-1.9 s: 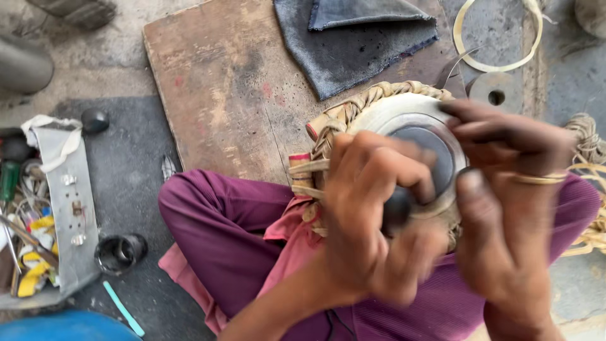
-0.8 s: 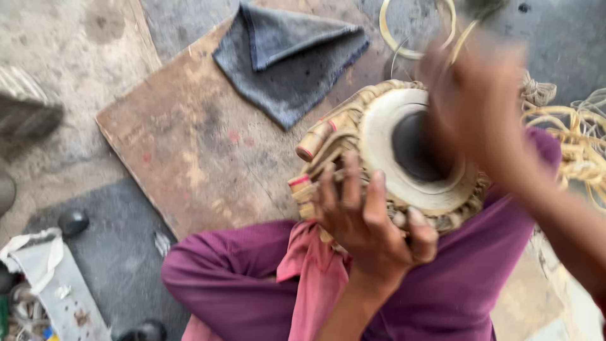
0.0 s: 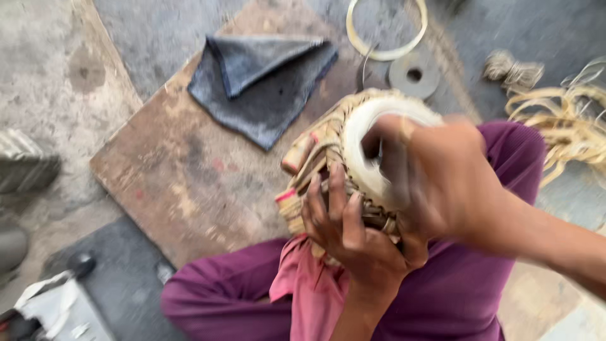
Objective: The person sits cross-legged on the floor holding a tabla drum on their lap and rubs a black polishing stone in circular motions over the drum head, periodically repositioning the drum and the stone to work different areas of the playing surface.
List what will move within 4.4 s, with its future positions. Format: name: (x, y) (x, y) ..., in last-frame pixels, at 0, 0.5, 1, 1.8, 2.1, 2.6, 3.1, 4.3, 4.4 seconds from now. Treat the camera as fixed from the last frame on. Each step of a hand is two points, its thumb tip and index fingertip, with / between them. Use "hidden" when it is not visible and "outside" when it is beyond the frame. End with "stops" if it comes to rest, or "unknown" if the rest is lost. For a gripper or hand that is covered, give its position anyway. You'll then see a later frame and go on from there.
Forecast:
tabla drum with leather lacing: (383, 166) (378, 166) (386, 165) (385, 164) (393, 165) (395, 167) (396, 167) (397, 161) (388, 154)
black polishing stone: hidden (402, 192) (419, 201) hidden hidden (441, 119) hidden hidden hidden
left hand: (403, 213)/(350, 196) (408, 222)/(355, 201) (397, 213)/(362, 189) (405, 209)/(379, 169) (413, 212)/(384, 168) (412, 220)/(391, 173) (404, 219)/(357, 190) (409, 201)/(364, 181) (407, 202)/(362, 185)
right hand: (403, 116)/(403, 106) (413, 93)/(417, 81) (417, 81)/(421, 75) (411, 117)/(417, 102) (437, 88)/(439, 74) (431, 104)/(438, 81) (414, 65)/(416, 62) (379, 2)/(389, 33) (354, 91)/(370, 113)

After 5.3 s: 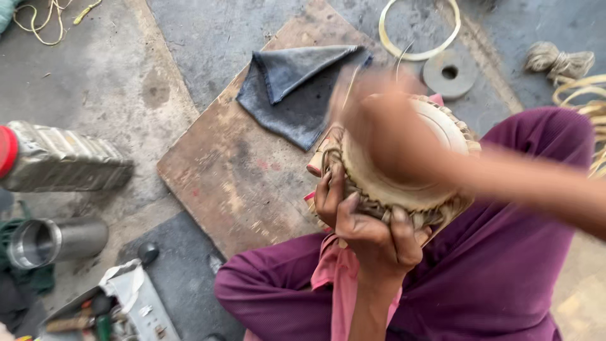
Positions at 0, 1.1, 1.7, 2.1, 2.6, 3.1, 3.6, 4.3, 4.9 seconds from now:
tabla drum with leather lacing: (398, 163) (388, 162) (390, 197) (372, 207) (366, 208) (366, 208) (340, 211) (331, 217) (314, 221)
black polishing stone: hidden (376, 33) (433, 149) (422, 164) (333, 257) (343, 231) hidden hidden (283, 242)
left hand: (392, 219)/(351, 206) (415, 217)/(338, 214) (356, 249)/(310, 237) (331, 253)/(301, 228) (346, 235)/(285, 225) (352, 207)/(340, 226) (377, 205)/(376, 211) (322, 217)/(314, 209) (291, 201)/(284, 209)
right hand: (353, 113)/(356, 88) (358, 61)/(380, 58) (455, 62)/(455, 106) (437, 92)/(432, 136) (409, 148)/(375, 149) (413, 134)/(390, 117) (386, 131)/(368, 142) (357, 137)/(347, 146) (330, 145)/(327, 153)

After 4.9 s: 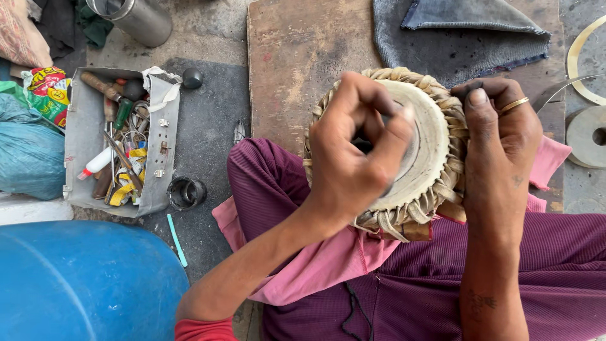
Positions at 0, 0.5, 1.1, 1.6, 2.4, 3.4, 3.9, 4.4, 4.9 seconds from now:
tabla drum with leather lacing: (388, 153) (385, 150) (385, 154) (389, 154) (404, 159) (414, 160) (410, 157) (401, 158) (404, 157)
black polishing stone: (362, 145) hidden hidden hidden hidden (287, 154) (361, 173) hidden hidden
left hand: (405, 112)/(389, 115) (437, 139)/(424, 148) (447, 102)/(450, 96) (449, 118)/(456, 107) (395, 74)/(400, 50) (306, 107)/(297, 104) (357, 107)/(350, 108) (385, 72)/(377, 76) (401, 53)/(396, 50)
right hand: (477, 92)/(461, 99) (474, 95)/(463, 100) (472, 100)/(463, 97) (510, 107)/(478, 109) (525, 126)/(549, 104) (538, 144)/(542, 127) (514, 141)/(530, 126) (499, 130)/(516, 126) (511, 123)/(507, 120)

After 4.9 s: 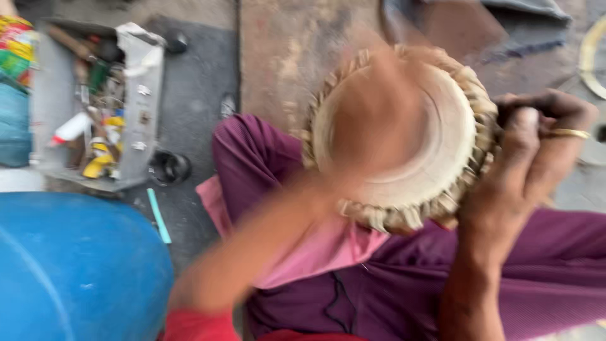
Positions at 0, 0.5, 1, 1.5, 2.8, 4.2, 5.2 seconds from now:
tabla drum with leather lacing: (402, 140) (396, 135) (391, 131) (383, 119) (390, 120) (440, 148) (454, 170)
left hand: (411, 21)/(405, 17) (457, 22)/(453, 9) (499, 37)/(499, 18) (531, 95)/(540, 69) (533, 100)/(562, 60) (383, 98)/(392, 68) (420, 229)/(399, 155)
right hand: (522, 109)/(518, 105) (528, 119)/(526, 108) (520, 111)/(529, 100) (503, 121)/(540, 99) (498, 138)/(514, 127) (591, 155)/(556, 148) (473, 202)/(506, 174)

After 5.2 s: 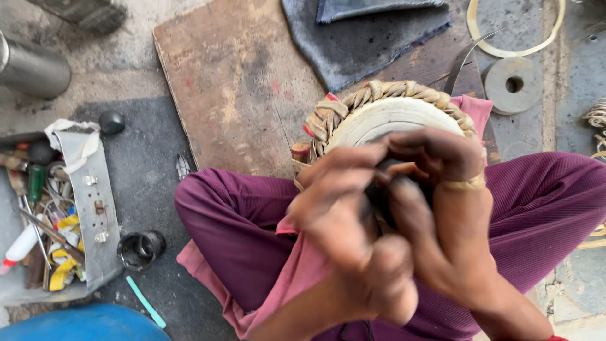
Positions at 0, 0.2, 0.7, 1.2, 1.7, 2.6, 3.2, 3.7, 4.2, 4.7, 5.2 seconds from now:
tabla drum with leather lacing: (393, 152) (393, 152) (393, 152) (393, 152) (393, 152) (393, 152) (387, 164) (408, 147) (426, 136) (445, 133) (452, 129)
black polishing stone: (381, 197) (460, 196) (576, 280) (494, 240) (525, 255) (458, 264) hidden hidden hidden hidden hidden
left hand: (370, 240)/(334, 177) (317, 226)/(285, 193) (442, 281)/(442, 256) (434, 319)/(433, 308) (493, 309)/(495, 242) (447, 279)/(415, 262) (363, 221)/(338, 169) (391, 197)/(382, 145) (411, 176)/(396, 123) (438, 171)/(407, 146) (444, 172)/(430, 126)
right hand: (421, 188)/(436, 155) (507, 168)/(511, 163) outside/(605, 272) (492, 232)/(507, 230) outside/(598, 213) outside/(542, 233) (423, 110)/(407, 107) (424, 91)/(423, 73) (451, 78)/(458, 43) (452, 97)/(454, 76) (488, 81)/(517, 61)

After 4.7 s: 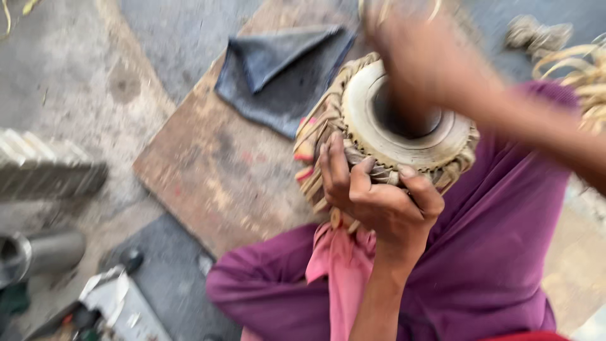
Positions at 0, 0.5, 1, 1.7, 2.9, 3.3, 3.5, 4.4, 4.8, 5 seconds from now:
tabla drum with leather lacing: (393, 131) (400, 122) (400, 124) (402, 127) (417, 126) (401, 129) (389, 124) (404, 121) (401, 124) (398, 135)
left hand: (403, 166)/(366, 161) (408, 165)/(377, 133) (412, 162)/(378, 128) (412, 165)/(382, 127) (431, 162)/(388, 159) (417, 171)/(380, 168) (413, 174)/(379, 173) (422, 157)/(376, 157) (427, 168)/(381, 172) (415, 185)/(372, 186)
right hand: (378, 104)/(370, 88) (410, 65)/(422, 39) (407, 67)/(411, 32) (430, 52)/(428, 27) (410, 55)/(412, 43) (409, 37)/(414, 52) (417, 83)/(418, 88) (390, 61)/(393, 53) (382, 48)/(388, 33) (366, 57)/(360, 44)

